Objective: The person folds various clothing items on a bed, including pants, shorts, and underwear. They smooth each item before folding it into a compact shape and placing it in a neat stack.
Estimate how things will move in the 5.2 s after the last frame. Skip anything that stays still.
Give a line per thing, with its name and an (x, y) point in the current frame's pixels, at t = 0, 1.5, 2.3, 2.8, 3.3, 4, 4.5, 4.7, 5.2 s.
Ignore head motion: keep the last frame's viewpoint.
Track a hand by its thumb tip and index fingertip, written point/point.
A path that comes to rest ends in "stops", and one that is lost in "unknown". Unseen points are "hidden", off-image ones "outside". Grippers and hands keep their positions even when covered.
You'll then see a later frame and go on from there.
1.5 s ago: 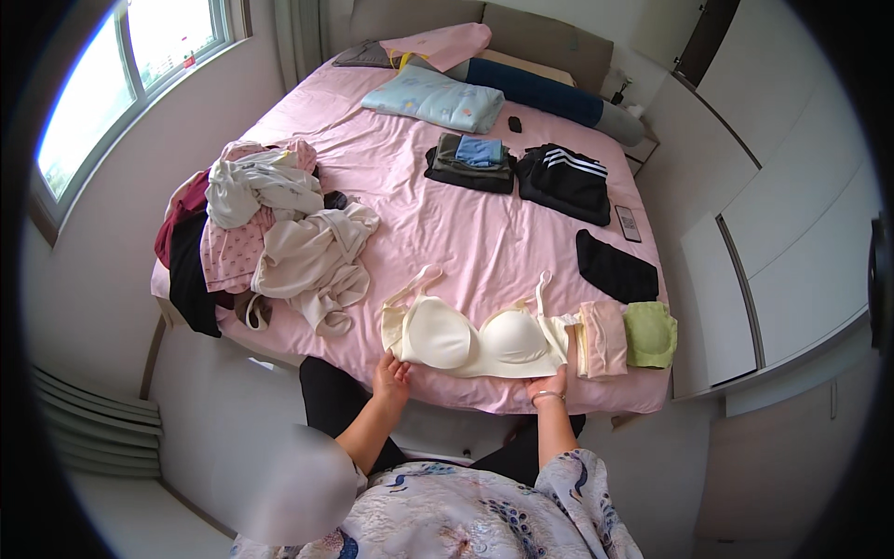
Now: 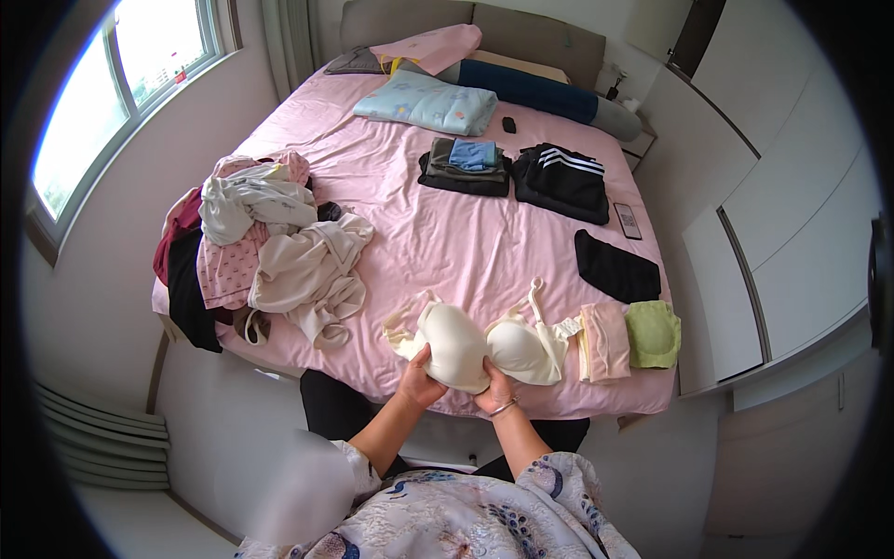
cream bra: (482, 347) (468, 326) (465, 324) (464, 319) (464, 324) stops
left hand: (426, 344)/(445, 339) (356, 316)/(354, 311) (376, 305)/(379, 308) (385, 286)/(383, 260) (439, 369)/(446, 358) (452, 342)/(456, 334) (440, 344)/(438, 337) (443, 339)/(446, 340) (451, 339)/(454, 342)
right hand: (485, 356)/(476, 349) (594, 376)/(594, 375) (581, 354)/(581, 343) (564, 335)/(569, 334) (508, 344)/(504, 339) (484, 371)/(489, 351) (480, 354)/(479, 351) (475, 346)/(471, 344) (471, 347)/(467, 342)

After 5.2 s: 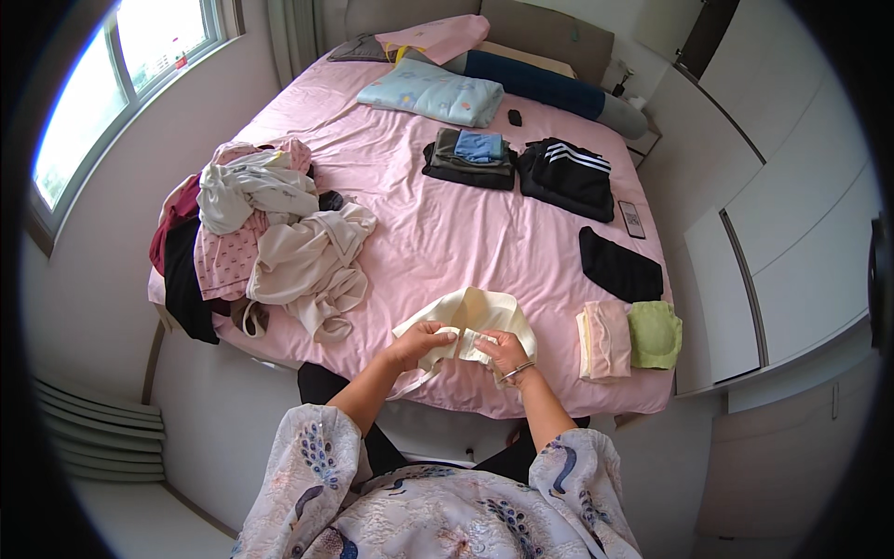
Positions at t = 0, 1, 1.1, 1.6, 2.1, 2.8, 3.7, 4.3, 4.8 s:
left hand: (454, 334)/(458, 337) (462, 330)/(463, 333) (463, 332)/(464, 335) (462, 344)/(465, 340) (460, 362)/(462, 359) (459, 354)/(462, 353) stops
right hand: (475, 342)/(470, 337) (476, 347)/(471, 345) (473, 349)/(470, 347) (473, 354)/(470, 351) (474, 361)/(473, 358) (474, 358)/(471, 355) stops

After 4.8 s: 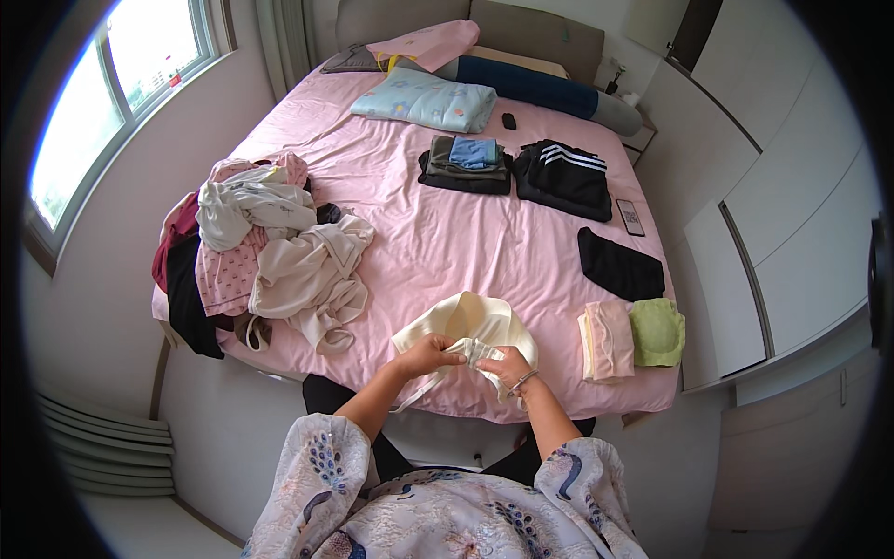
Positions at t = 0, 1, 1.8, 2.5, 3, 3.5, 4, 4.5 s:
left hand: (464, 360)/(468, 357) (466, 358)/(471, 356) (467, 358)/(470, 361) (468, 355)/(461, 366) (454, 354)/(453, 354) (397, 321)/(397, 317) (403, 311)/(398, 302) (403, 310)/(398, 307)
right hand: (477, 364)/(475, 357) (477, 358)/(474, 354) (477, 361)/(475, 356) (479, 360)/(480, 361) (485, 363)/(487, 365) (537, 354)/(543, 352) (532, 353)/(536, 354) (535, 352)/(539, 343)

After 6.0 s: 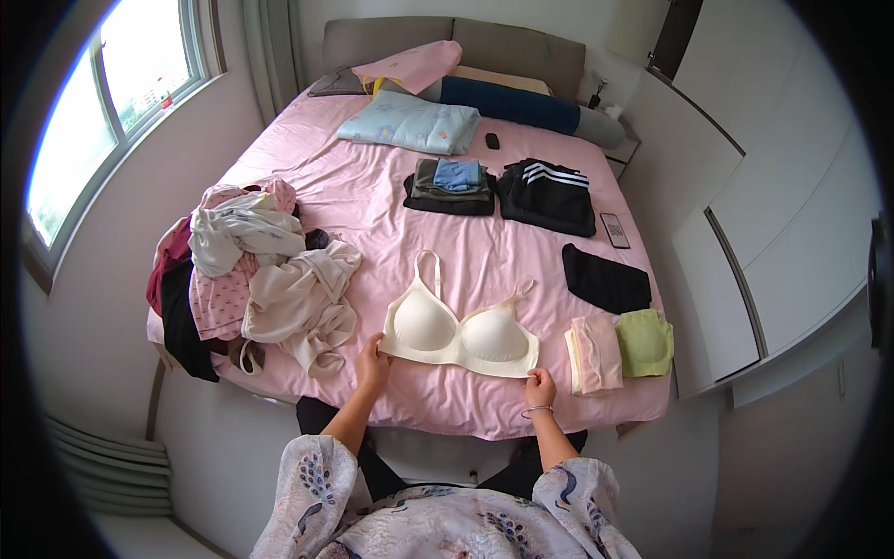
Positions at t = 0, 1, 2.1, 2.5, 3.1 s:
cream bra: (458, 338) (458, 361) stops
left hand: (386, 352)/(384, 334) (443, 395)/(450, 377) (480, 406)/(494, 387) stops
right hand: (531, 376)/(530, 373) (541, 345)/(542, 353) (519, 295)/(516, 296) (512, 300)/(514, 306) (521, 300)/(521, 304)

